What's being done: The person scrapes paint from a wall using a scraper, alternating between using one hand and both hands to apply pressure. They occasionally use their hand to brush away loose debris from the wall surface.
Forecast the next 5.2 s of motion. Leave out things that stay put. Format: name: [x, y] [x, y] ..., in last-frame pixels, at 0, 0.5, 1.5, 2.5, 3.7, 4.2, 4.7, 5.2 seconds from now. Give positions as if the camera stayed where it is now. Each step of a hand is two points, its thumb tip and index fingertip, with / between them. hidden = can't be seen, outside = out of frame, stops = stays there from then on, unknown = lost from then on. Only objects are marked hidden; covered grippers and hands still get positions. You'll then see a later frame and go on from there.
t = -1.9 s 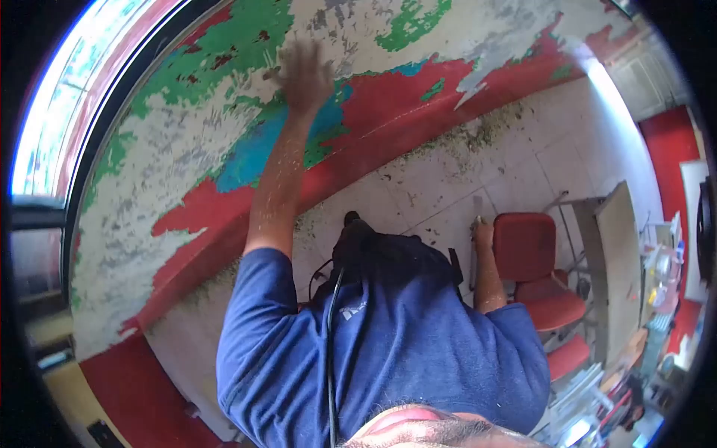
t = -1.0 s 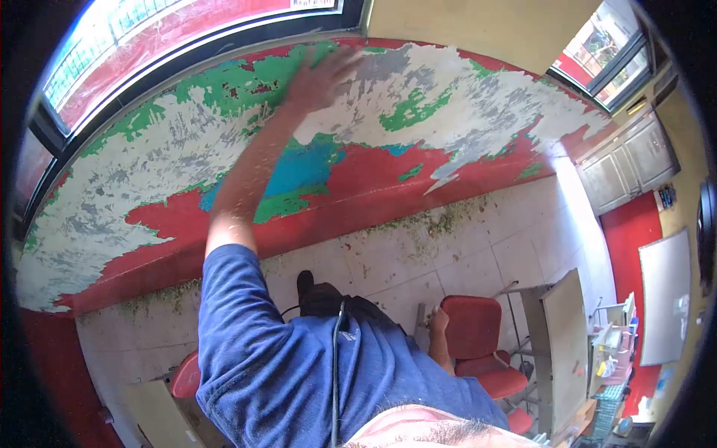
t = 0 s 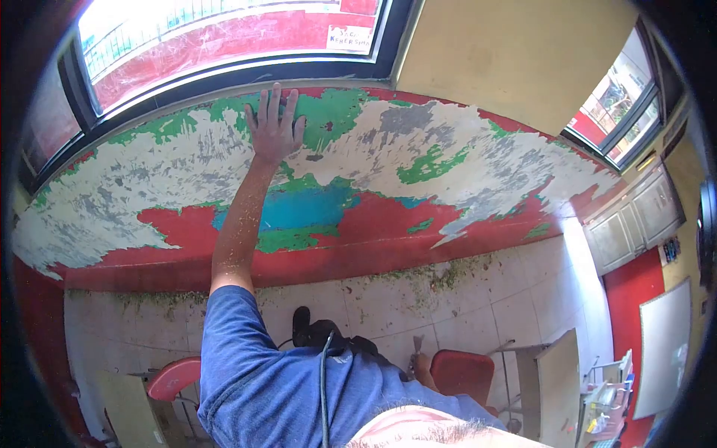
metal paint scraper with a yellowish handle: [418, 349] [412, 364] [397, 371] [398, 369] [391, 377] [397, 374] [399, 337] [413, 294]
left hand: [302, 117]/[296, 91] [301, 116]/[294, 91] [301, 117]/[296, 92] [302, 117]/[296, 92] [305, 293]/[309, 287] [283, 282]/[280, 279] [328, 279]/[325, 278] [365, 217]/[364, 220]
right hand: [415, 351]/[411, 356] [397, 369]/[401, 371] [390, 380]/[393, 380] [390, 373]/[389, 376] [379, 386]/[383, 387] [394, 379]/[392, 380] [396, 338]/[397, 338] [409, 302]/[409, 299]

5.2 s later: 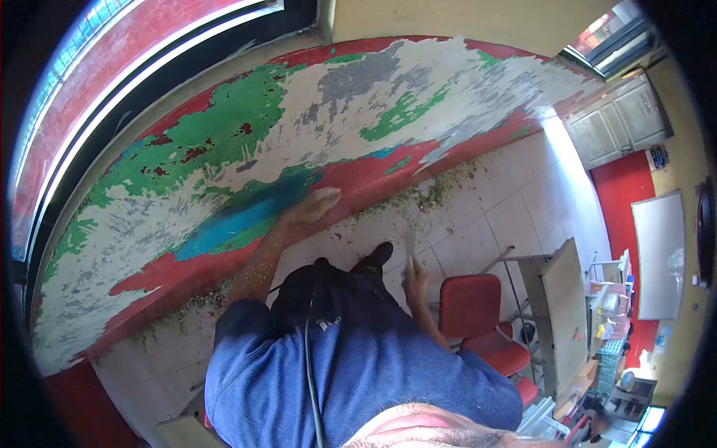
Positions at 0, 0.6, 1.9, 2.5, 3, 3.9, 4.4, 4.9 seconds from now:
metal paint scraper with a yellowish handle: [410, 256] [310, 171] [292, 178] [290, 177] [293, 182] [297, 174] [296, 170] [301, 168]
left hand: [335, 197]/[334, 195] [302, 140]/[321, 150] [280, 145]/[298, 169] [283, 143]/[296, 166] [283, 151]/[296, 175] [289, 143]/[303, 167] [290, 137]/[301, 167] [298, 135]/[306, 161]
right hand: [408, 268]/[407, 262] [319, 200]/[319, 177] [302, 204]/[301, 196] [300, 201]/[298, 191] [303, 201]/[300, 194] [306, 197]/[301, 194] [307, 193]/[303, 188] [313, 191]/[308, 192]

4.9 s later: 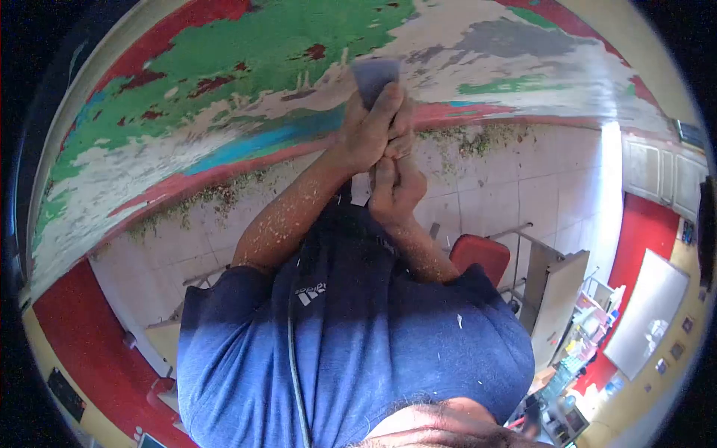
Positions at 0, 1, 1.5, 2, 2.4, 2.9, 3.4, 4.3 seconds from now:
metal paint scraper with a yellowish handle: [383, 121] [378, 123] [375, 116] [369, 136] [404, 127] [455, 163] [486, 185] [329, 178]
left hand: [398, 77]/[396, 116] [387, 75]/[390, 119] [386, 73]/[384, 116] [359, 91]/[367, 130] [414, 86]/[411, 126] [454, 97]/[436, 76] [237, 82]/[183, 77] [350, 145]/[361, 168]
right hand: [389, 154]/[380, 150] [382, 157]/[378, 148] [380, 152]/[373, 145] [371, 170]/[365, 161] [406, 166]/[399, 149] [462, 181]/[457, 157] [485, 198]/[484, 181] [319, 213]/[337, 178]

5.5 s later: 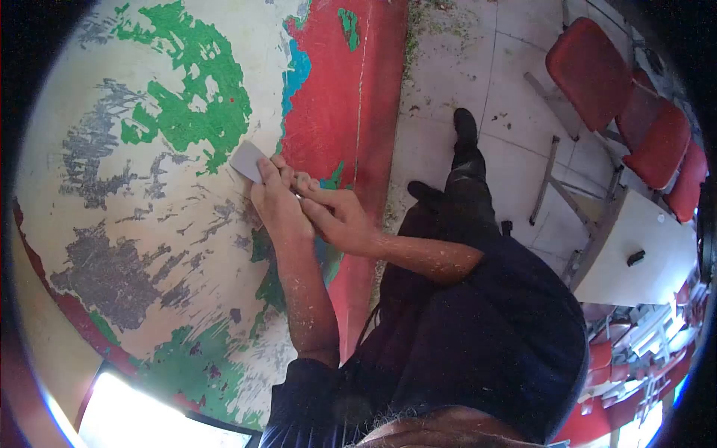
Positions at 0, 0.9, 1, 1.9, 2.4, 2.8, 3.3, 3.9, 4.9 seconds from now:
metal paint scraper with a yellowish handle: [286, 187] [294, 183] [286, 167] [272, 184] [280, 199] [282, 215] [282, 190] [268, 177] [281, 190]
left hand: [262, 158]/[283, 165] [270, 150]/[290, 162] [266, 139]/[286, 154] [249, 155]/[270, 168] [251, 172]/[274, 184] [248, 185]/[271, 194] [252, 159]/[278, 173] [246, 147]/[272, 167] [252, 153]/[279, 174]
right hand: [307, 203]/[297, 192] [306, 190]/[300, 181] [305, 185]/[300, 177] [301, 198]/[311, 218] [302, 209]/[312, 226] [305, 226]/[310, 229] [301, 207]/[296, 204] [298, 203]/[292, 197] [299, 201]/[295, 192]

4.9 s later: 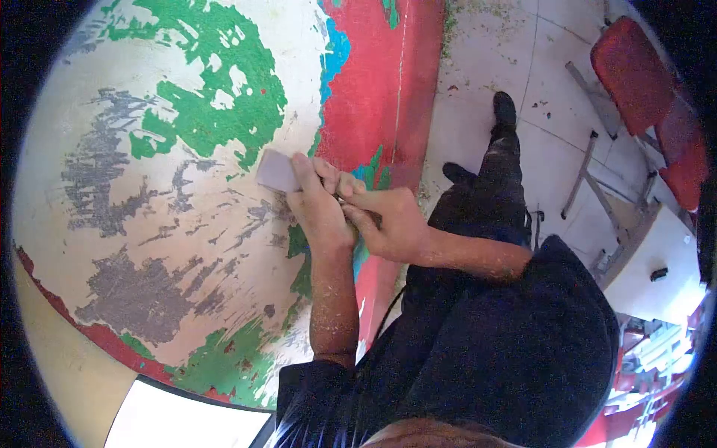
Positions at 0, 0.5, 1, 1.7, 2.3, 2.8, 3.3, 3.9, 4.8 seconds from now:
metal paint scraper with a yellowish handle: [324, 193] [318, 190] [304, 185] [315, 180] [323, 147] [338, 166] [337, 177] [334, 165] [341, 162]
left hand: [289, 152]/[321, 176] [280, 143]/[311, 171] [264, 144]/[300, 168] [282, 140]/[315, 170] [301, 115]/[327, 146] [308, 126]/[331, 149] [304, 137]/[328, 160] [299, 130]/[323, 154] [308, 119]/[331, 145]
right hand: [343, 204]/[338, 194] [339, 203]/[329, 193] [332, 204]/[325, 194] [341, 202]/[330, 187] [353, 177]/[345, 163] [356, 177]/[355, 171] [359, 191]/[362, 199] [358, 178]/[369, 196] [360, 162]/[360, 184]

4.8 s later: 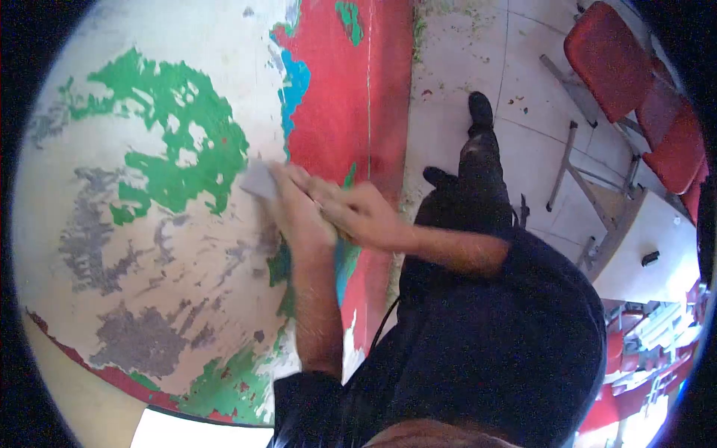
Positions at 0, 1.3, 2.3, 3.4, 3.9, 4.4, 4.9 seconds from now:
metal paint scraper with a yellowish handle: [305, 199] [313, 192] [316, 179] [290, 159] [289, 152] [307, 167] [419, 50]
left hand: [270, 160]/[294, 184] [280, 154]/[304, 172] [283, 152]/[313, 158] [262, 127]/[291, 134] [266, 125]/[291, 138] [271, 137]/[295, 147] [248, 173]/[221, 150]
right hand: [321, 199]/[325, 218] [335, 200]/[333, 198] [340, 190]/[326, 181] [329, 181]/[319, 177] [325, 175]/[316, 170] [336, 181]/[326, 182] [441, 65]/[416, 42]

